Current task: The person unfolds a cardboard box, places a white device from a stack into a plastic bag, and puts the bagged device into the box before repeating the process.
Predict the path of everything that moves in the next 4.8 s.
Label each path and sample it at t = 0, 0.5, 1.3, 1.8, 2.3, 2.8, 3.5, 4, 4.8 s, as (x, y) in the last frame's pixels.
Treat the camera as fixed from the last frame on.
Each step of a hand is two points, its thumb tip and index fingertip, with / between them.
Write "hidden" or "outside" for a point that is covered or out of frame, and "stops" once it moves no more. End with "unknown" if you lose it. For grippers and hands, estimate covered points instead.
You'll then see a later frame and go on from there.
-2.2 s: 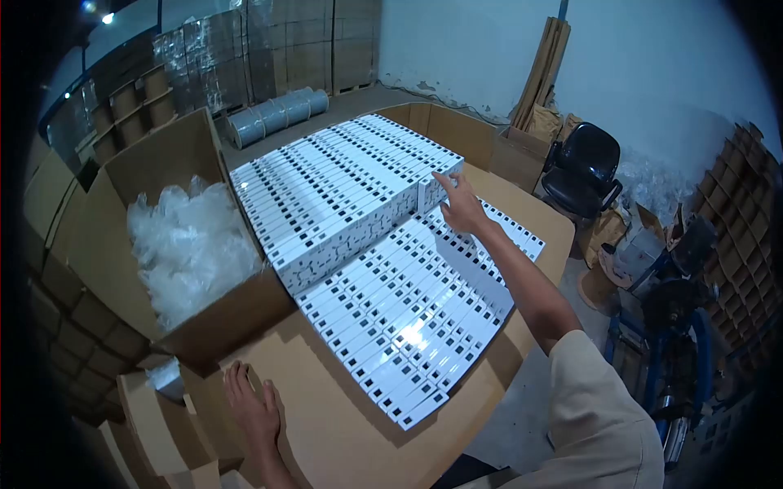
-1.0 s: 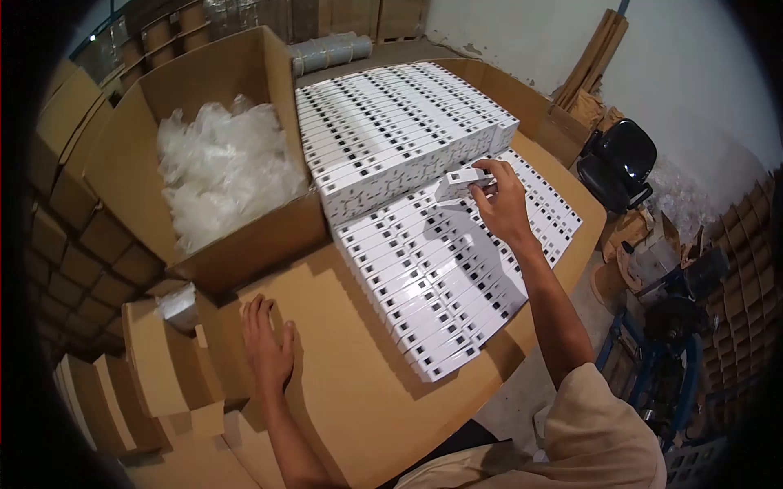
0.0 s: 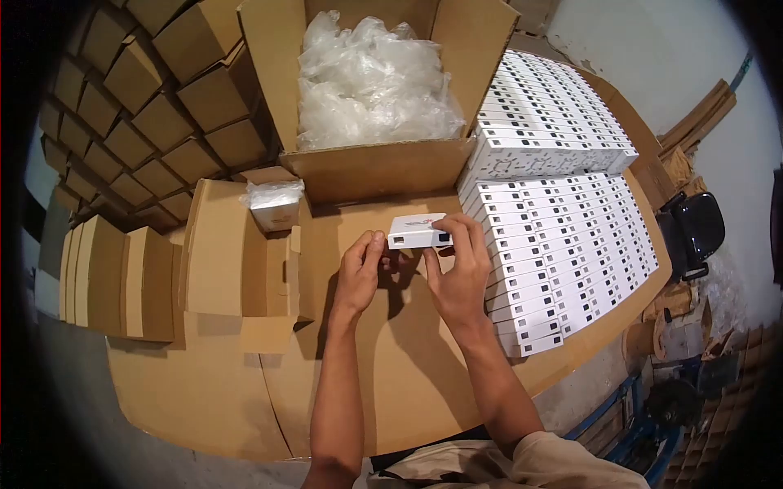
white square device with logo: (418, 231) (396, 224) (399, 237) stops
clear plastic bag: hidden hidden hidden hidden hidden hidden (381, 33) (368, 3) (407, 282)
left hand: (381, 234)/(390, 251) (370, 240)/(368, 238) (375, 254)/(370, 232) (373, 255)/(359, 218) (375, 96)/(371, 84) (397, 76)/(404, 45) (370, 35)/(359, 21) (339, 12)/(329, 10) (405, 296)/(394, 281)
right hand: (429, 249)/(438, 226) (420, 247)/(420, 233) (425, 250)/(433, 239) (426, 254)/(433, 230) (430, 258)/(439, 229) (430, 256)/(440, 229) (428, 257)/(439, 231) (428, 260)/(438, 232) (413, 294)/(424, 287)

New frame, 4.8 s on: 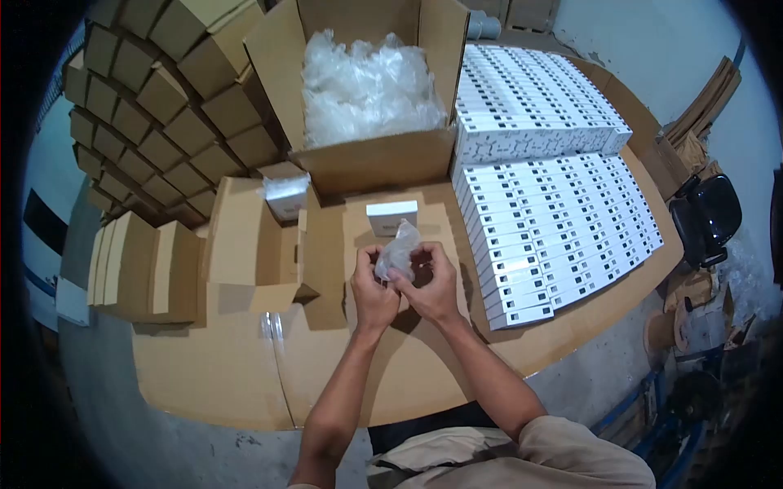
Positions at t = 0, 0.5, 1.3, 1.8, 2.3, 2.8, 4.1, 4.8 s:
clear plastic bag: (396, 253) (394, 256) (394, 268) (391, 257) (394, 273) (397, 282) (388, 273) (397, 279)
left hand: (396, 268)/(386, 253) (368, 261)/(369, 237) (364, 252)/(364, 248) (359, 255)/(350, 247) (393, 267)/(373, 240) (396, 271)/(383, 250) (346, 252)/(353, 256) (395, 267)/(372, 248)
right hand: (400, 263)/(411, 257) (424, 250)/(426, 243) (408, 256)/(415, 248) (415, 252)/(422, 239) (406, 270)/(409, 251) (412, 265)/(413, 262) (417, 247)/(420, 267) (424, 251)/(429, 240)

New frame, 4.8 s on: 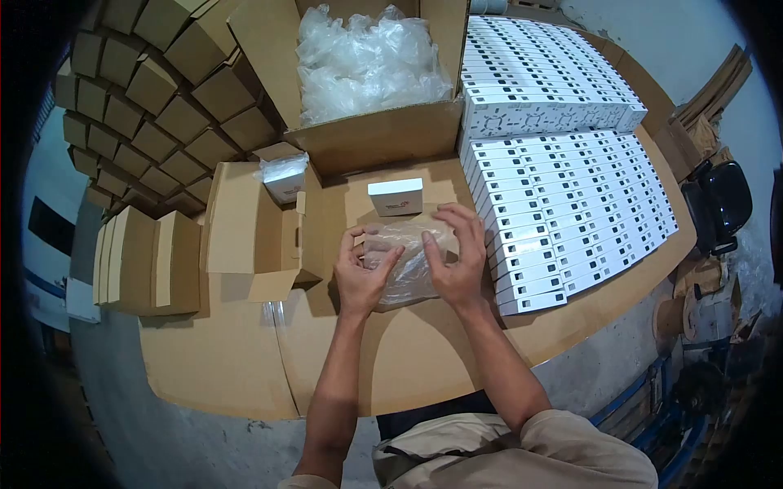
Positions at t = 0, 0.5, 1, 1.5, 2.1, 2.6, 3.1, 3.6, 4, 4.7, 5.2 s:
white square device with logo: (396, 197) (396, 197) (396, 197) (396, 197) (396, 197) (394, 195) (415, 166) (395, 202) (396, 217) (394, 224) (382, 225)
clear plastic bag: (401, 263) (401, 263) (405, 276) (397, 268) (392, 248) (387, 246) (389, 248) (391, 253) (392, 253) (390, 251) (381, 243)
left hand: (399, 250)/(374, 230) (400, 252)/(378, 231) (411, 264)/(396, 245) (413, 264)/(400, 246) (405, 264)/(395, 250) (394, 258)/(380, 242) (396, 262)/(383, 245) (396, 262)/(384, 245) (399, 264)/(386, 242) (374, 232)/(378, 231) (357, 227)/(366, 227)
right hand: (429, 233)/(434, 221) (425, 243)/(426, 234) (405, 252)/(406, 241) (392, 244)/(398, 240) (406, 206)/(406, 208) (416, 209)/(408, 183) (437, 189)/(456, 172) (425, 204)/(435, 193) (422, 205)/(426, 197) (418, 208)/(420, 205) (398, 241)/(400, 201)

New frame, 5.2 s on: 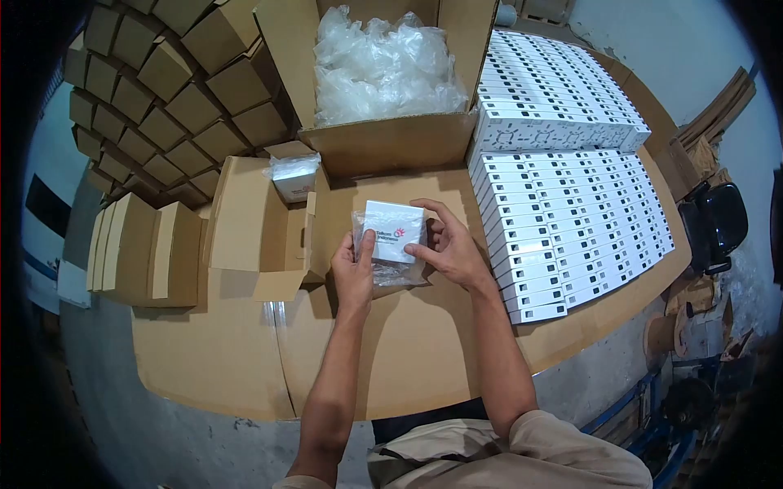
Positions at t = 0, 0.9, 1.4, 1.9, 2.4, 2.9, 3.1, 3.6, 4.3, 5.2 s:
white square device with logo: (393, 231) (395, 248) (396, 238) (396, 243) (396, 242) (396, 241) (396, 241) (396, 243) (405, 238) (398, 241)
clear plastic bag: (390, 248) (392, 241) (394, 232) (395, 238) (395, 238) (392, 235) (392, 235) (393, 239) (401, 234) (396, 238)
left hand: (367, 232)/(375, 231) (356, 228)/(379, 226) (349, 223)/(367, 214) (384, 238)/(383, 229) (376, 230)/(364, 243) (374, 222)/(365, 234) (374, 222)/(366, 232) (376, 226)/(367, 235) (398, 250)/(402, 242) (390, 244)/(378, 221)
right hand: (408, 247)/(412, 209) (414, 234)/(414, 230) (413, 230)/(418, 197) (413, 240)/(409, 228) (415, 231)/(422, 236) (419, 236)/(415, 217) (409, 250)/(402, 234) (405, 246)/(404, 227) (410, 241)/(409, 226) (418, 246)/(412, 229)

